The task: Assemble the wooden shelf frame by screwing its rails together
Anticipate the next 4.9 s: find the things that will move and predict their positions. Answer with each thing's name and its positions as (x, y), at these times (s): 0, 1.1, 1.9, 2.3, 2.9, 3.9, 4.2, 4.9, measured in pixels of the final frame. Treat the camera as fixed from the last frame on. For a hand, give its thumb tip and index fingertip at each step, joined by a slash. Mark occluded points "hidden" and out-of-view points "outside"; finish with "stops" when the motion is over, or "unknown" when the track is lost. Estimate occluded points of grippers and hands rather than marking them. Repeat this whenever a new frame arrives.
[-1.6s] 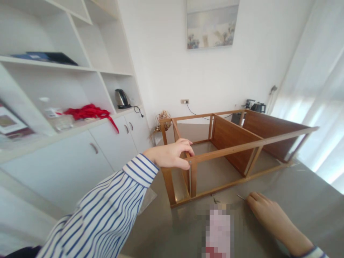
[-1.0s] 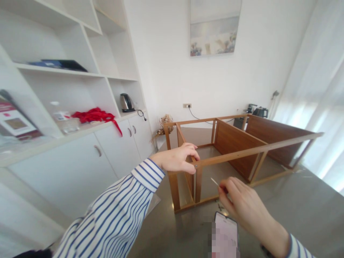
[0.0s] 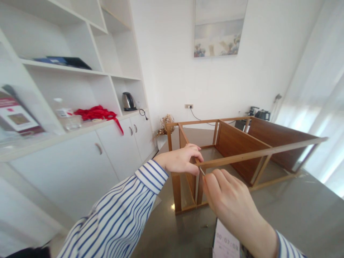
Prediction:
right hand: (210, 182)/(210, 192) (203, 179)/(210, 198) (209, 194)/(211, 190) (205, 183)/(212, 195) (211, 182)/(206, 189) (207, 177)/(206, 174) (208, 181)/(206, 180) (206, 183)/(212, 193)

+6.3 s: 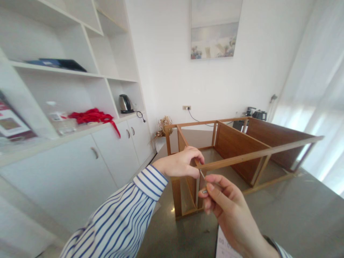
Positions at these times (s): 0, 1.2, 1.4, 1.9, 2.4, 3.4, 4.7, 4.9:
wooden shelf frame: (239, 153) (239, 154) (239, 154) (240, 153) (242, 154) (240, 154) (232, 153) (231, 154)
metal hex key: (203, 177) (205, 179) (205, 180) (211, 186) (264, 212) (270, 227) stops
left hand: (198, 178)/(202, 167) (198, 178)/(203, 167) (198, 178)/(202, 167) (198, 178)/(202, 168) (206, 171)/(204, 173) (200, 194)/(189, 178) (177, 178)/(172, 165) (177, 178)/(172, 166)
right hand: (208, 184)/(205, 182) (210, 185)/(204, 195) (213, 183)/(206, 195) (222, 193)/(219, 214) (274, 226)/(277, 246) (277, 210)/(273, 204) (244, 181)/(245, 183) (242, 183)/(243, 184)

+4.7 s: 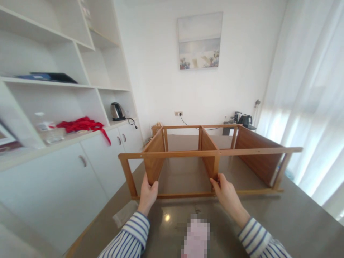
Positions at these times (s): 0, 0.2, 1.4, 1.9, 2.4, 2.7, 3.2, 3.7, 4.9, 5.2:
small metal screw: hidden hidden hidden hidden hidden hidden hidden (196, 206) (209, 193) (209, 190)
left hand: (156, 181)/(152, 170) (156, 181)/(153, 171) (157, 186)/(154, 184) (153, 177)/(151, 175) (155, 180)/(152, 177) (156, 183)/(153, 180) (159, 192)/(153, 185) (180, 228)/(184, 228) (199, 206)/(202, 207) (198, 204)/(200, 208)
right hand: (213, 181)/(215, 183) (213, 182)/(214, 184) (269, 176)/(271, 180) (270, 181)/(274, 186) (271, 183)/(273, 188) (268, 179)/(272, 181) (238, 197)/(236, 195) (199, 210)/(198, 213) (212, 195)/(208, 194) (211, 192)/(208, 192)

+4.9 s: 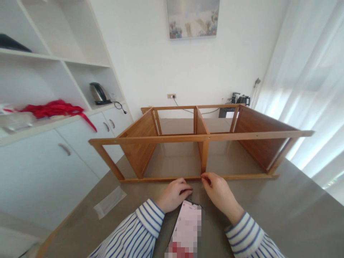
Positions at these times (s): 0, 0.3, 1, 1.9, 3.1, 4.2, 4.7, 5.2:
small metal screw: (202, 177) (201, 174) (214, 160) (208, 153) (209, 153) (209, 138) stops
left hand: (190, 191)/(193, 191) (189, 189)/(192, 192) (198, 157)/(195, 143) (209, 140)/(211, 136) (209, 141)/(212, 134) (215, 143)/(212, 135) (214, 142)/(211, 130) (214, 143)/(211, 128)
right hand: (205, 179)/(200, 178) (204, 176)/(201, 177) (218, 164)/(216, 164) (211, 158)/(210, 159) (210, 160)/(208, 159) (214, 146)/(211, 142) (212, 142)/(208, 142) (212, 142)/(211, 146)

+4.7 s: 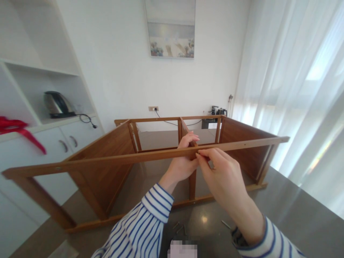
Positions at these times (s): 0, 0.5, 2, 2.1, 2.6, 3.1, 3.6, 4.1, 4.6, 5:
metal hex key: (226, 225) (226, 225) (226, 225) (226, 225) (226, 225) (226, 225) (226, 225) (224, 225) (223, 223) (211, 186)
left hand: (204, 156)/(199, 142) (204, 157)/(199, 140) (206, 158)/(199, 139) (205, 157)/(199, 139) (204, 155)/(199, 140) (203, 156)/(200, 141) (197, 157)/(201, 141) stops
right hand: (203, 157)/(198, 158) (203, 156)/(201, 161) (203, 156)/(200, 158) (203, 156)/(201, 159) (202, 155)/(202, 159) (200, 156)/(201, 161) (237, 219)/(236, 220) (238, 232)/(232, 237) (240, 228)/(232, 228) (223, 192)/(217, 190)

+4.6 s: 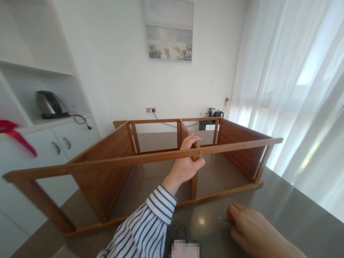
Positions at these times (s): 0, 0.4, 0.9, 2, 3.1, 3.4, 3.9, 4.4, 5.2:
metal hex key: (225, 220) (215, 184) (207, 159) (201, 158) (193, 157) (191, 157) (192, 156) (190, 155) (195, 160)
right hand: (239, 225)/(232, 225) (225, 190)/(218, 189) (213, 165)/(214, 171) (210, 164)/(214, 176) (205, 164)/(201, 164) (211, 171)/(201, 159) (208, 170)/(201, 161) (207, 168)/(202, 163) (218, 162)/(213, 161)

